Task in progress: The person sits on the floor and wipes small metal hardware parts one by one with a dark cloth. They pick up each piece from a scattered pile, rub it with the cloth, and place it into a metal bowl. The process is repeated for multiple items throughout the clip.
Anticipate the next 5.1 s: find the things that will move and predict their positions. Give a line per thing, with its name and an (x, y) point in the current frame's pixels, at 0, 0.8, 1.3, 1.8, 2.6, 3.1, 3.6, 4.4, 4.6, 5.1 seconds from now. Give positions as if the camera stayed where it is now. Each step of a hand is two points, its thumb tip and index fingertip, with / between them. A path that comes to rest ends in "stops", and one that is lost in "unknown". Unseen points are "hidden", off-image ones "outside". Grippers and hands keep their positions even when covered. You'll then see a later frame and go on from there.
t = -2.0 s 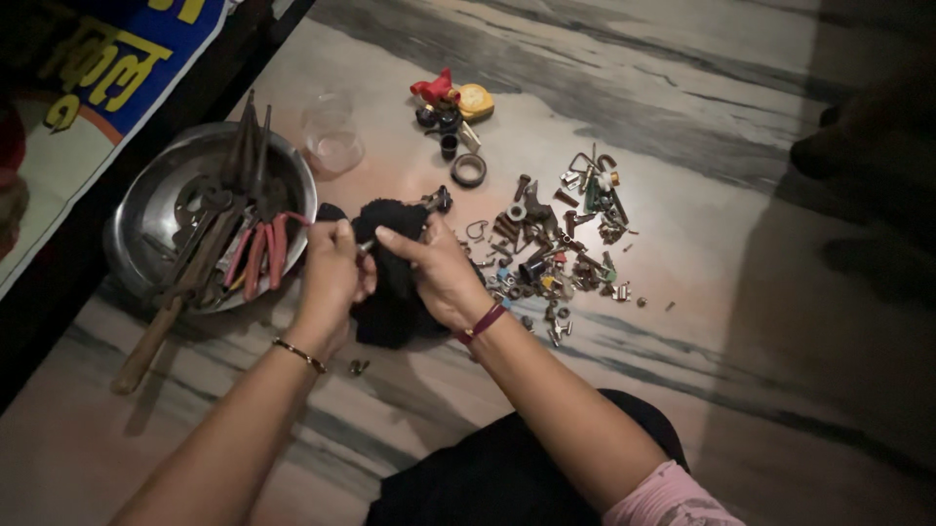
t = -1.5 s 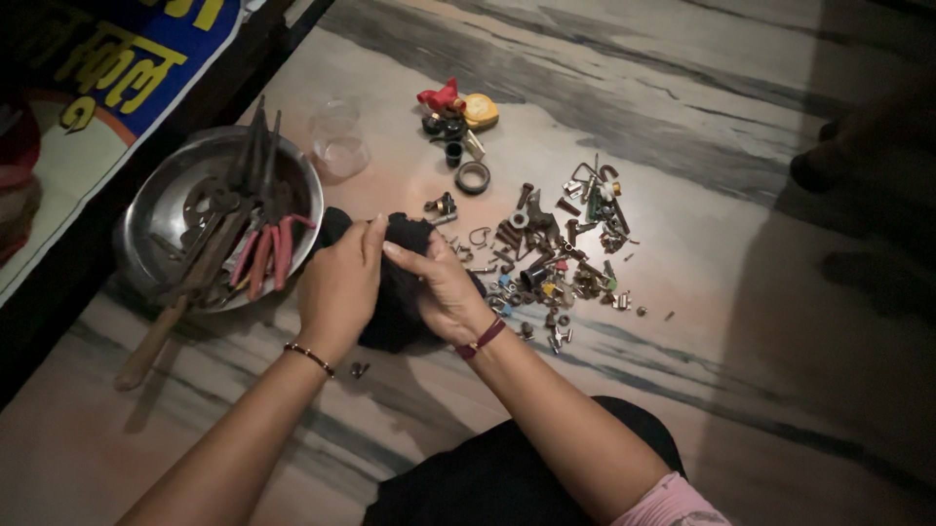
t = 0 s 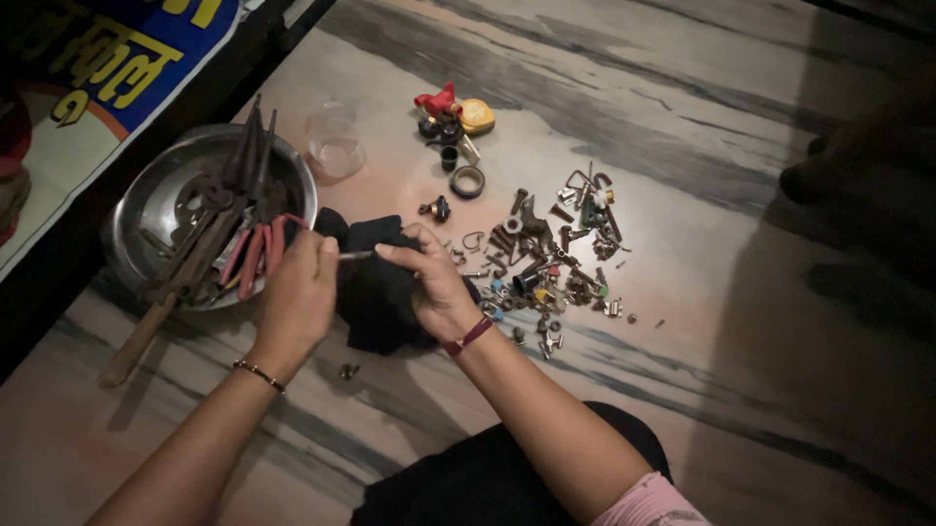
straight silver metal rod: (355, 256) (357, 245) (344, 259) (356, 250) (341, 262) (348, 262) (301, 254) (215, 257) (197, 258) (155, 259)
left hand: (332, 249)/(325, 249) (341, 255)/(332, 230) (319, 244)/(326, 278) (337, 250)/(334, 256) (327, 242)/(331, 279) (336, 252)/(335, 276) (261, 248)/(283, 270) (122, 264)/(127, 282) (133, 268)/(131, 279) (160, 277)/(136, 281)
right hand: (385, 250)/(401, 241) (393, 244)/(403, 234) (372, 256)/(397, 250) (390, 245)/(407, 241) (368, 264)/(392, 255) (384, 257)/(404, 248) (381, 258)/(400, 253) (288, 285)/(269, 273) stops

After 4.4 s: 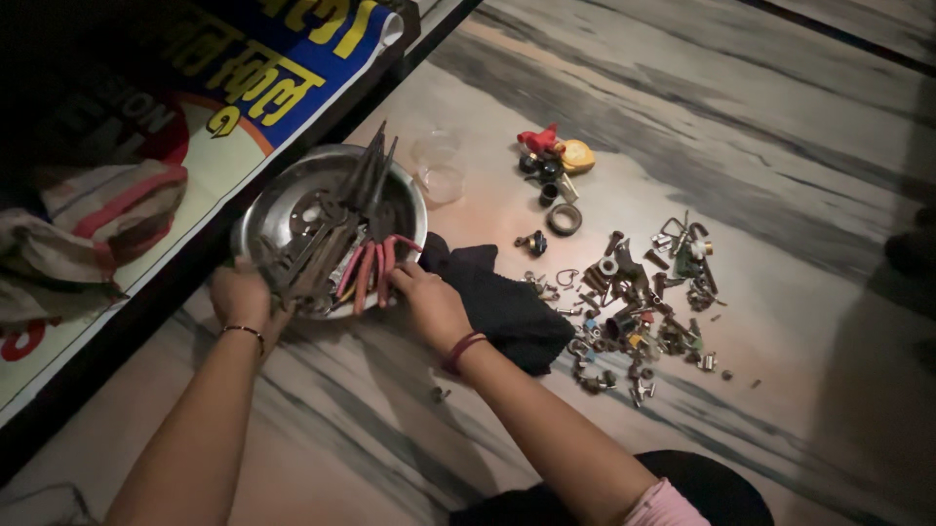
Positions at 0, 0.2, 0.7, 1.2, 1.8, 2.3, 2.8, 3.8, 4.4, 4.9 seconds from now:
dark cloth: (505, 304) (505, 304) (505, 304) (465, 305) (499, 316) (506, 330) (510, 321) (496, 320) stops
straight silver metal rod: (338, 260) (319, 259) (276, 256) (278, 246) stops
rusty hooked metal rod: (706, 260) (706, 260) (706, 260) (706, 260) (706, 260) (706, 260) (703, 255) (520, 251) (503, 273) (512, 245)
left hand: (241, 257)/(239, 274) (249, 262)/(242, 271) (273, 273)/(251, 274) (399, 241)/(388, 230) (494, 257)/(479, 246) (520, 259)/(503, 247) (518, 259)/(502, 247) (480, 248)/(481, 253) (492, 270)/(486, 258) (492, 265)/(498, 261)
right hand: (403, 293)/(388, 280) (403, 296)/(384, 279) (406, 295)/(386, 277) (463, 285)/(484, 252) (581, 268)/(583, 253) (687, 271)/(700, 253) (668, 274)/(681, 265) (514, 290)/(516, 274) (522, 289)/(522, 262) (535, 297)/(527, 272)

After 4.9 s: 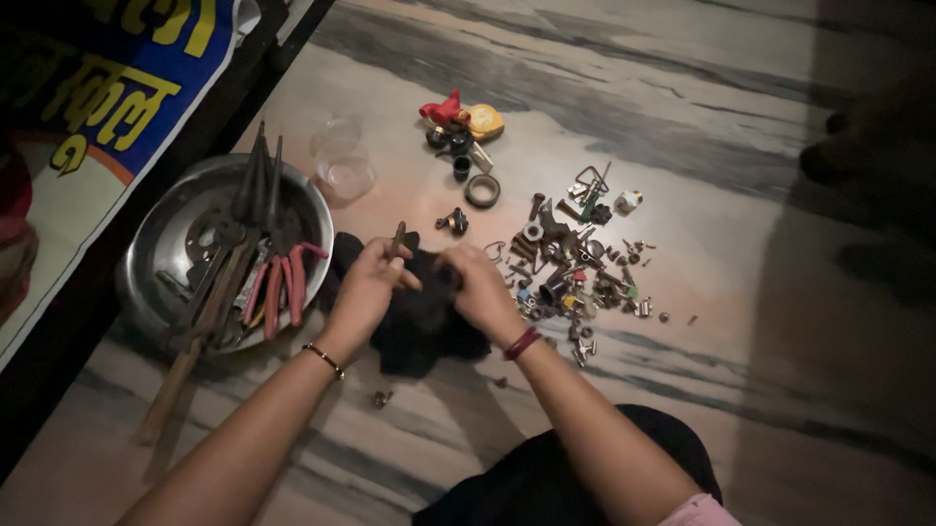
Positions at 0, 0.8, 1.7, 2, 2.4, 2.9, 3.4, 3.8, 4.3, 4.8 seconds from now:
dark cloth: (421, 316) (432, 314) (431, 303) (433, 308) (454, 299) (465, 292) (453, 306) (445, 313) (439, 318) (420, 313)
rusty hooked metal rod: (398, 244) hidden hidden hidden hidden (428, 241) (417, 247) (404, 245) (391, 243) (381, 241)
left hand: (401, 261)/(407, 256) (412, 280)/(418, 269) (411, 281)/(405, 277) (404, 279)/(400, 274) (400, 287)/(408, 271) (413, 278)/(414, 259) (417, 257)/(418, 242) (417, 256)/(409, 248) (407, 261)/(400, 256) (358, 225)/(356, 228)
right hand: (451, 286)/(437, 262) (439, 279)/(433, 249) (441, 269)/(441, 254) (440, 264)/(433, 257) (454, 260)/(445, 257) (449, 264)/(440, 253) (452, 262)/(439, 251) (435, 273)/(426, 262) (432, 281)/(424, 267) (430, 295)/(422, 274)

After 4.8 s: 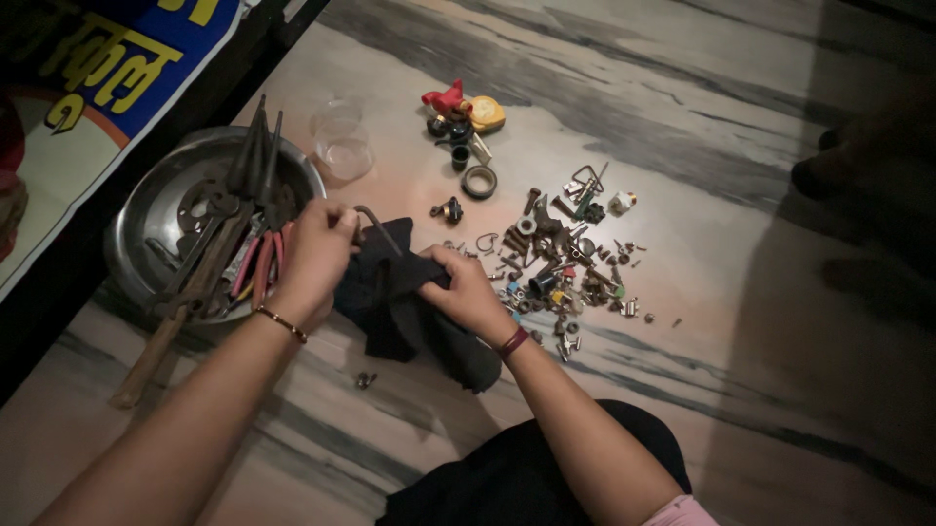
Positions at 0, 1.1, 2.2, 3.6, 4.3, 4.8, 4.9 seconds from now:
dark cloth: (412, 304) (422, 308) (421, 318) (412, 324) (410, 316) (416, 320) (410, 314)
rusty hooked metal rod: (379, 228) (392, 239) hidden (392, 253) (370, 241) (398, 256) (395, 251)
left hand: (355, 212)/(353, 214) (360, 202)/(374, 209) (391, 254)/(384, 254) (382, 255)/(388, 238) (354, 235)/(352, 222) (395, 263)/(396, 250) (394, 253)/(389, 247)
right hand: (424, 287)/(417, 265) (443, 270)/(428, 262) (428, 292)/(406, 278) (411, 296)/(402, 283) (416, 297)/(405, 283) (423, 283)/(412, 264) (421, 279)/(415, 261)

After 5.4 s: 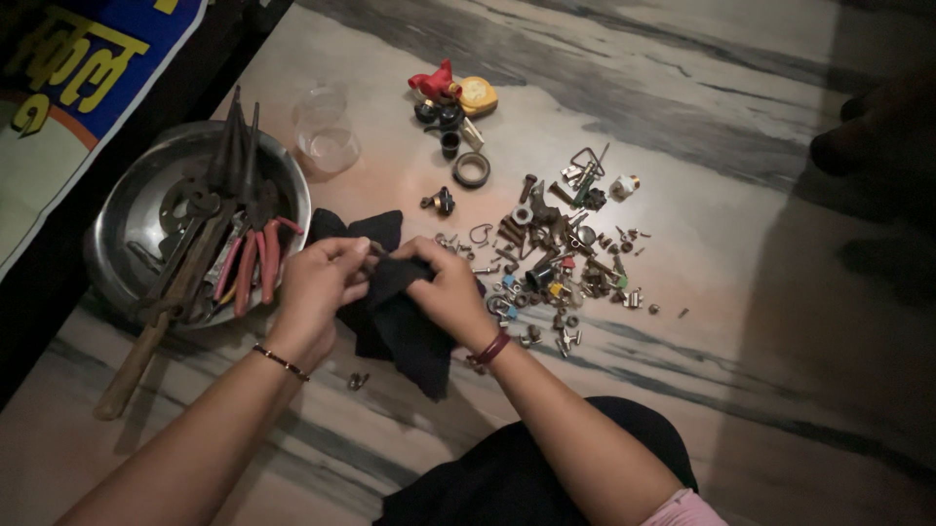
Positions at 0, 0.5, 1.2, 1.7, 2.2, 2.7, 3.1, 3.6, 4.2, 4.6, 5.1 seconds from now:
dark cloth: (395, 307) (408, 285) (393, 301) (388, 301) (383, 297) (372, 290) (375, 296) (385, 297) (389, 305) (371, 293) (372, 296)
rusty hooked metal rod: (374, 250) (380, 261) (366, 250) (369, 250) (371, 250) (339, 241) (332, 251) (347, 243) (337, 252) (330, 257) (161, 224)
left hand: (363, 243)/(374, 251) (372, 253)/(372, 261) (357, 241)/(356, 253) (372, 248)/(369, 258) (360, 244)/(363, 256) (330, 220)/(336, 229) (314, 222)/(321, 232) (294, 213)/(303, 217) (372, 241)/(370, 251) (302, 220)/(314, 235) (107, 220)/(114, 223)
right hand: (409, 279)/(398, 263) (442, 230)/(436, 220) (409, 272)/(404, 257) (392, 290)/(383, 251) (385, 291)/(382, 258) (384, 290)/(381, 261) (389, 293)/(384, 265) (426, 280)/(413, 260) (385, 289)/(380, 255) (386, 304)/(377, 269) (407, 290)/(406, 268)

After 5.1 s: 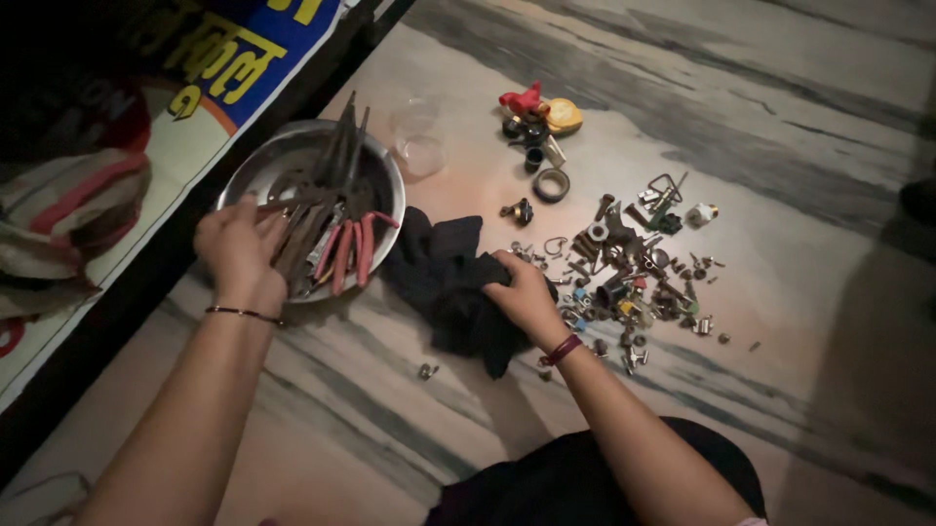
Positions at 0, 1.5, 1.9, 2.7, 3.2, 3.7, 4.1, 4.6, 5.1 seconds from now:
dark cloth: (453, 289) (466, 285) (492, 293) (496, 277) (491, 241) (492, 259) (520, 288) (494, 271) (450, 310)
small green screwdriver: (667, 203) (667, 203) (667, 203) (667, 203) (666, 185) (627, 193) (585, 201) (481, 223) hidden
left hand: (246, 199)/(249, 202) (414, 243)/(413, 228) (494, 264)/(494, 251) (641, 206)/(638, 206) (642, 210)/(643, 204) (631, 195)/(630, 189) (571, 195)/(552, 193) (469, 231)/(457, 229) (430, 265)/(421, 255)
right hand: (487, 287)/(486, 266) (493, 273)/(489, 257) (512, 251)/(508, 239) (558, 225)/(558, 219) (567, 237)/(557, 238) (587, 237)/(574, 233) (576, 235)/(559, 226) (536, 220)/(520, 211) (448, 245)/(443, 235)

